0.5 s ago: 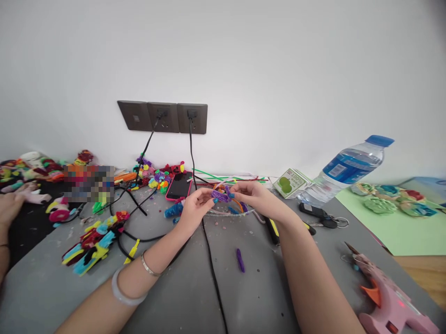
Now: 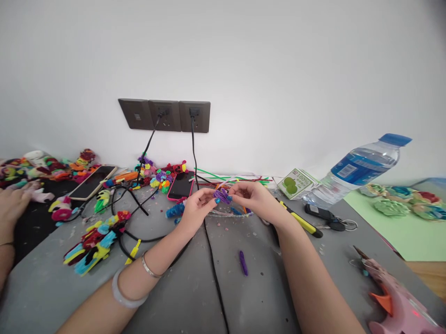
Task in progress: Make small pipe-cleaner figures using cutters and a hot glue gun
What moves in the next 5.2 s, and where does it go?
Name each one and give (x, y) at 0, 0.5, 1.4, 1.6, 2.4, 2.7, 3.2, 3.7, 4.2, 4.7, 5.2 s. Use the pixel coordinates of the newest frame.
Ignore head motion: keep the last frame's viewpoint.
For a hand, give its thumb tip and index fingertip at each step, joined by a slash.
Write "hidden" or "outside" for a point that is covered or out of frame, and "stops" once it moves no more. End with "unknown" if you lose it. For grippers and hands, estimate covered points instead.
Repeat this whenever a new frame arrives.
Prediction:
folded purple pipe-cleaner piece: (222, 197) (221, 197) (221, 199) (220, 199) (219, 197) (219, 198) (216, 194) (177, 170) (181, 173) (174, 171) (178, 172)
folded purple pipe-cleaner piece: (226, 195) (224, 195) (222, 197) (222, 198) (220, 196) (220, 197) (218, 194) (178, 169) (181, 172) (175, 170) (179, 171)
left hand: (220, 199)/(218, 194) (220, 198)/(217, 196) (218, 196)/(218, 195) (217, 196)/(217, 195) (217, 195)/(215, 193) (217, 196)/(216, 194) (214, 194)/(212, 192) (174, 171)/(172, 167) (180, 175)/(179, 174) (172, 172)/(171, 169) (175, 174)/(173, 168)
right hand: (228, 197)/(230, 200) (228, 191)/(228, 190) (225, 195)/(223, 191) (224, 195)/(222, 191) (225, 194)/(222, 194) (224, 195)/(222, 195) (239, 179)/(230, 183) (271, 165)/(262, 167) (282, 165)/(274, 165) (290, 166)/(282, 166) (288, 166)/(280, 167)

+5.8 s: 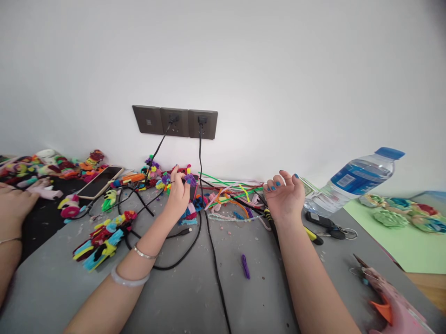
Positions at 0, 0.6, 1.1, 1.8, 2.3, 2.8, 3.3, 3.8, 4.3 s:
folded purple pipe-cleaner piece: (189, 179) (182, 174) (207, 191) (226, 201) (226, 200) (224, 198) (222, 197) (221, 200) (223, 201)
folded purple pipe-cleaner piece: (190, 178) (184, 173) (208, 190) (228, 200) (227, 199) (225, 197) (223, 195) (223, 198) (224, 199)
left hand: (188, 182)/(188, 180) (182, 177)/(180, 173) (203, 192)/(204, 186) (223, 202)/(222, 198) (223, 202)/(221, 198) (223, 204)/(220, 197) (219, 201)/(217, 195) (218, 206)/(219, 198) (221, 206)/(218, 200)
right hand: (292, 173)/(283, 174) (291, 173)/(283, 174) (279, 172)/(272, 175) (232, 197)/(225, 200) (228, 201)/(223, 198) (225, 200)/(222, 195) (227, 198)/(226, 194) (227, 201)/(227, 198) (230, 203)/(229, 198)

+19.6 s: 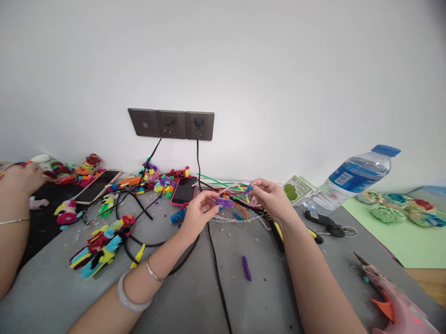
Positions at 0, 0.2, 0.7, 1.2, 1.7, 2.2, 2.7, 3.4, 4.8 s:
folded purple pipe-cleaner piece: (246, 191) (244, 189) (238, 189) (235, 190) (247, 210) hidden hidden hidden hidden
pink hot glue gun: (400, 311) (400, 311) (400, 311) (400, 311) (400, 311) (400, 311) (405, 313) (326, 234) (261, 230)
left hand: (222, 206)/(219, 197) (224, 209)/(222, 200) (222, 207)/(221, 200) (220, 206)/(219, 197) (222, 206)/(218, 200) (222, 208)/(219, 200) (225, 215)/(224, 204) (226, 211)/(222, 202) (228, 215)/(224, 206)
right hand: (248, 186)/(250, 188) (246, 184)/(249, 189) (241, 188)/(241, 188) (239, 191)/(239, 191) (253, 208)/(251, 212) (392, 295)/(398, 320) (368, 302)/outside (312, 248)/(306, 249) (258, 245)/(251, 253)

